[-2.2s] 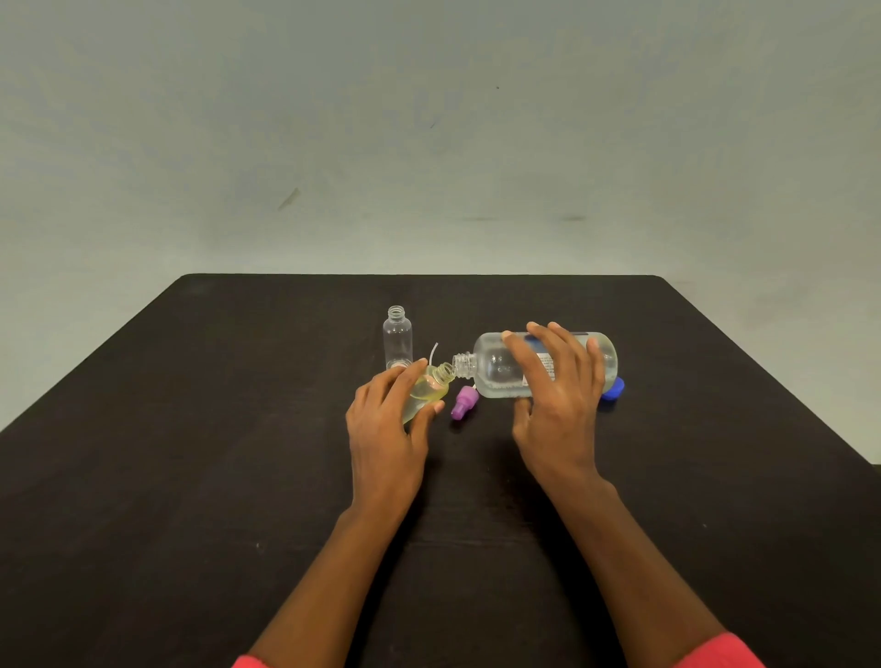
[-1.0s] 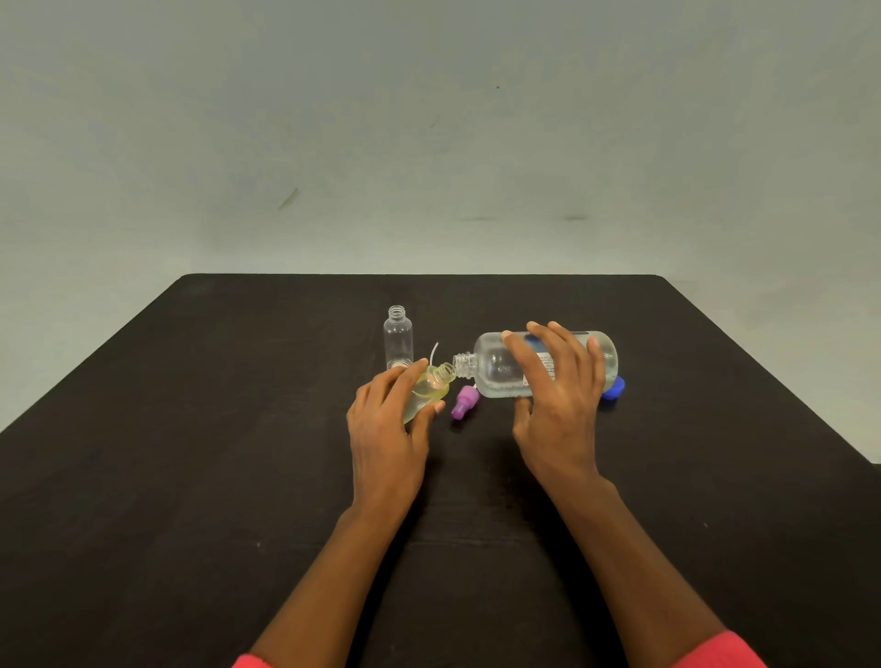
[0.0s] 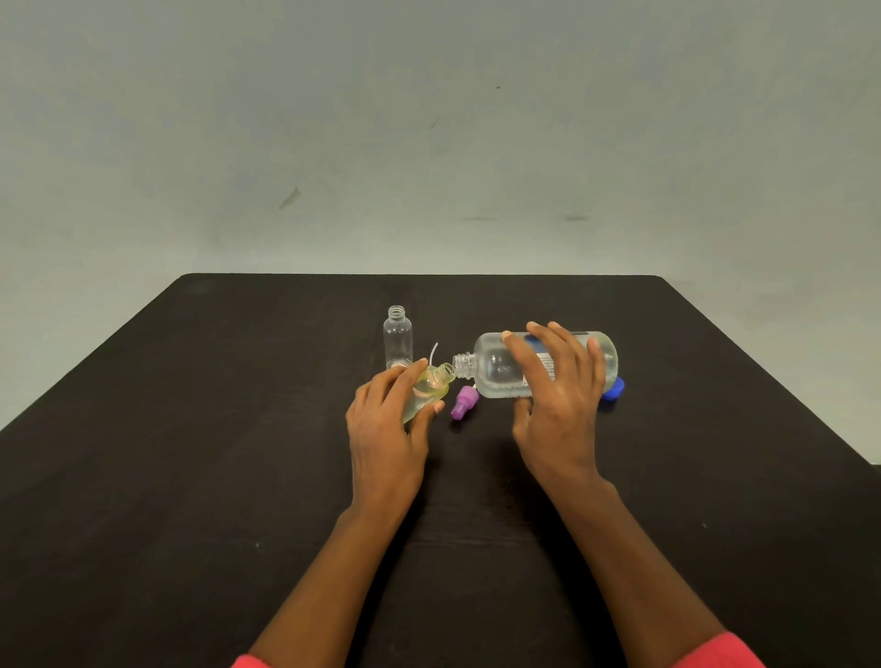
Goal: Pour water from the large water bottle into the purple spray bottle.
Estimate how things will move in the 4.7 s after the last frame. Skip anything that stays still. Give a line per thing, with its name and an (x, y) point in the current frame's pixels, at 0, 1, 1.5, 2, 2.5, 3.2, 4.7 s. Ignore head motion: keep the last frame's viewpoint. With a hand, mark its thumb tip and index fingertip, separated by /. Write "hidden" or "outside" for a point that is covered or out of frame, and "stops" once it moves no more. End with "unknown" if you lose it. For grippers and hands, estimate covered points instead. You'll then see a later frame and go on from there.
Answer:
small yellow-tinted bottle: (421, 393) (422, 393) (422, 392) (422, 392) (421, 392) (421, 393) (319, 380)
left hand: (434, 403)/(422, 358) (434, 404)/(422, 358) (433, 405)/(422, 358) (433, 403)/(424, 358) (433, 403)/(423, 357) (434, 406)/(424, 358) (329, 377)/(303, 359)
right hand: (533, 393)/(514, 329) (531, 393)/(515, 328) (532, 394)/(514, 328) (531, 393)/(515, 327) (531, 393)/(515, 328) (532, 393)/(516, 329) (495, 387)/(540, 330)

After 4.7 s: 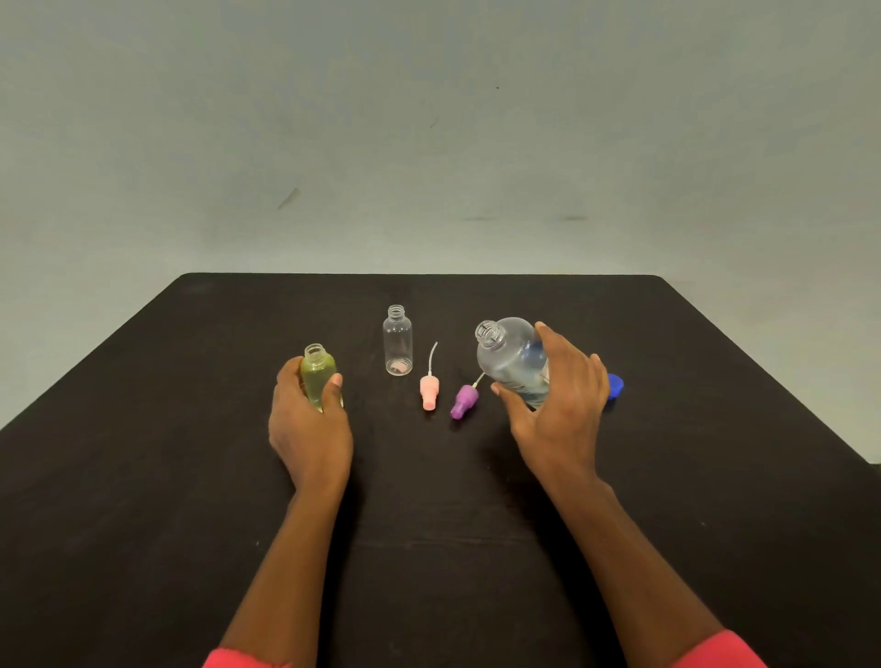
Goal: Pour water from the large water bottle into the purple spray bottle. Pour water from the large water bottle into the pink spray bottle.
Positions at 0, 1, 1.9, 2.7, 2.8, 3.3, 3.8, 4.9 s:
large clear water bottle: (522, 362) (519, 355) (516, 356) (521, 353) (520, 354) (535, 357) (541, 357) (545, 356)
small clear bottle: (398, 340) (398, 340) (407, 330) (413, 375) (415, 377) (426, 380) stops
left hand: (329, 376)/(304, 359) (437, 350)/(403, 309) (435, 331)/(400, 308) (436, 385)/(416, 347) (437, 384)/(422, 350) (443, 389)/(428, 353) stops
right hand: (495, 386)/(540, 329) (493, 382)/(540, 323) (493, 381)/(537, 324) (499, 377)/(544, 320) (503, 378)/(541, 318) (521, 386)/(526, 321) (526, 388)/(524, 322) (535, 388)/(522, 319)

